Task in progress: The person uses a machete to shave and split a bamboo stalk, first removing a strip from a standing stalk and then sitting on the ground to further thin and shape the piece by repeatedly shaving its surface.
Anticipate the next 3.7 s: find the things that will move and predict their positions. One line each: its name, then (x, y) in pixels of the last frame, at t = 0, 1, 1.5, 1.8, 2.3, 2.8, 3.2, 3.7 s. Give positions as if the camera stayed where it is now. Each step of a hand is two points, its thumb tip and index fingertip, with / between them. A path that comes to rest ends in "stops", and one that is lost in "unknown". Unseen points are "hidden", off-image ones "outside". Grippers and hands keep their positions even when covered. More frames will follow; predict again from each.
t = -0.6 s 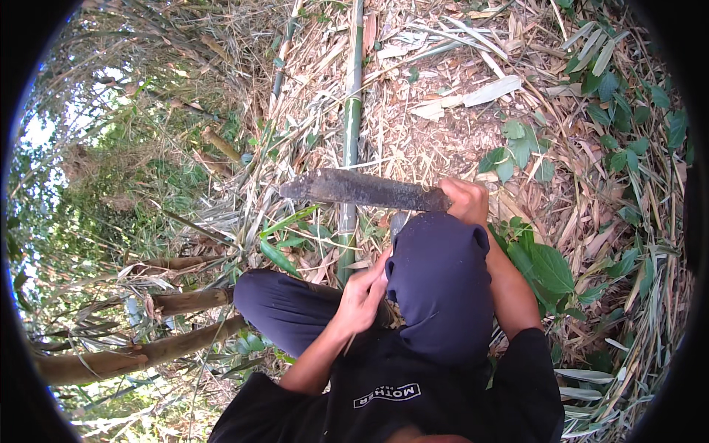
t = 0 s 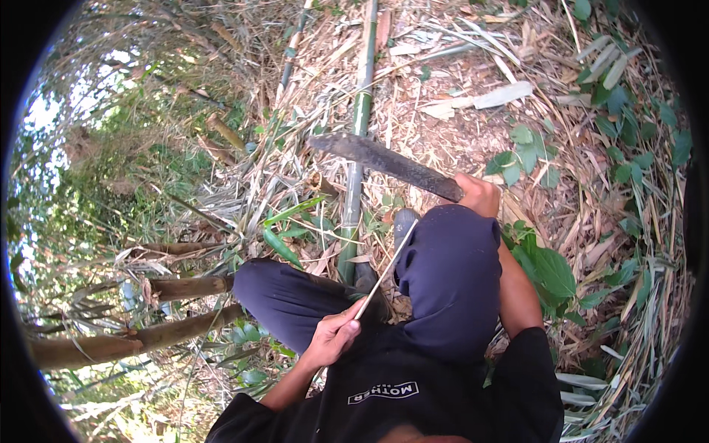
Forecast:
dark-bladed machete: (399, 167) (379, 195) (378, 204) (393, 186) (380, 197) (402, 178) (442, 135) (385, 201)
thin pale bamboo strip: (374, 288) (379, 240) (366, 283) (361, 266) (387, 211) (373, 287) (369, 225) (380, 216)
left hand: (356, 317)/(362, 291) (375, 262)/(377, 235) (365, 304)/(369, 278) (355, 282)/(363, 259) (383, 221)/(391, 224) (370, 301)/(380, 285) (369, 239)/(381, 233) (386, 228)/(385, 235)
right hand: (431, 198)/(463, 192) (423, 205)/(451, 194) (426, 200)/(451, 193) (432, 201)/(457, 193) (434, 197)/(450, 192) (450, 199)/(469, 194) (449, 189)/(456, 195) (437, 196)/(454, 195)

